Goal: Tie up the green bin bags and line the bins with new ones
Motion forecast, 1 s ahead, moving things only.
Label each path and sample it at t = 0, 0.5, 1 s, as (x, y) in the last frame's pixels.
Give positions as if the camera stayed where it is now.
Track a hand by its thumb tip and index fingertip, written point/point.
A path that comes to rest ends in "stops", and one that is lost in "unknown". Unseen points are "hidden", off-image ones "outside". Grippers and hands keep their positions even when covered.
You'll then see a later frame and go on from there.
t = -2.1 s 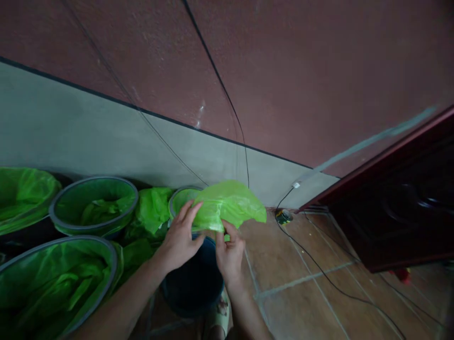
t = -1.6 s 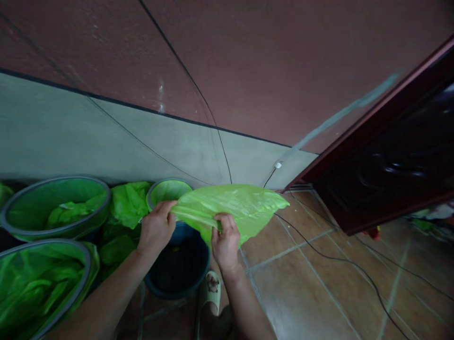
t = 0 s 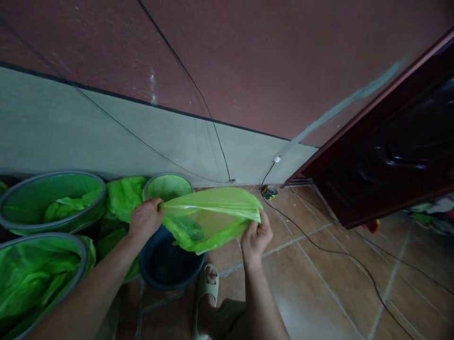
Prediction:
left hand: (160, 208)/(163, 206) (154, 202)/(153, 203) (170, 210)/(171, 207)

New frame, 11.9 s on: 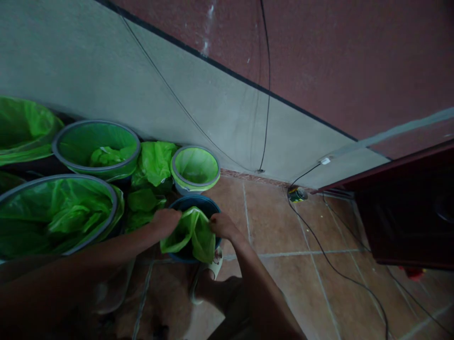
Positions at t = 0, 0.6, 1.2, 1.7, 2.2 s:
left hand: (175, 221)/(177, 221) (181, 207)/(188, 201) (160, 252)/(162, 254) (185, 206)/(187, 194) (180, 198)/(182, 201)
right hand: (212, 226)/(209, 229) (211, 227)/(211, 221) (228, 224)/(225, 217) (214, 218)/(214, 206) (208, 206)/(206, 209)

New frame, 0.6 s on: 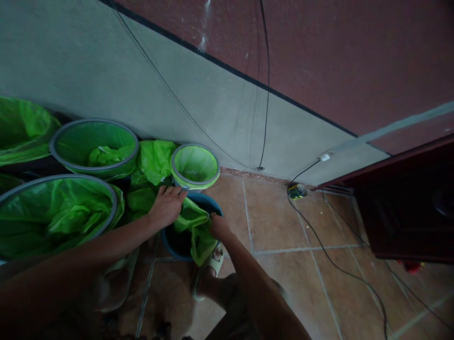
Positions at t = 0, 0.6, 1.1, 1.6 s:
left hand: (181, 205)/(188, 199) (161, 251)/(163, 252) (185, 204)/(187, 193) (180, 197)/(182, 200)
right hand: (212, 225)/(211, 219) (228, 221)/(226, 215) (214, 216)/(214, 204) (209, 204)/(207, 207)

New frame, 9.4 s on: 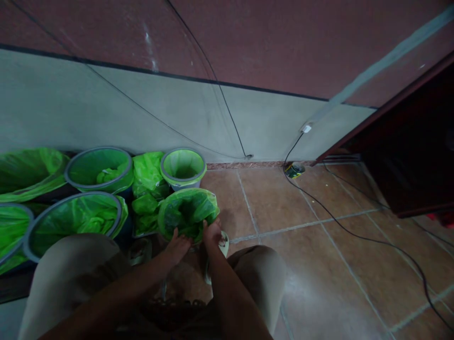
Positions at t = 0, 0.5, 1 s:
left hand: (185, 245)/(190, 247) (179, 242)/(189, 231) (184, 242)/(185, 246)

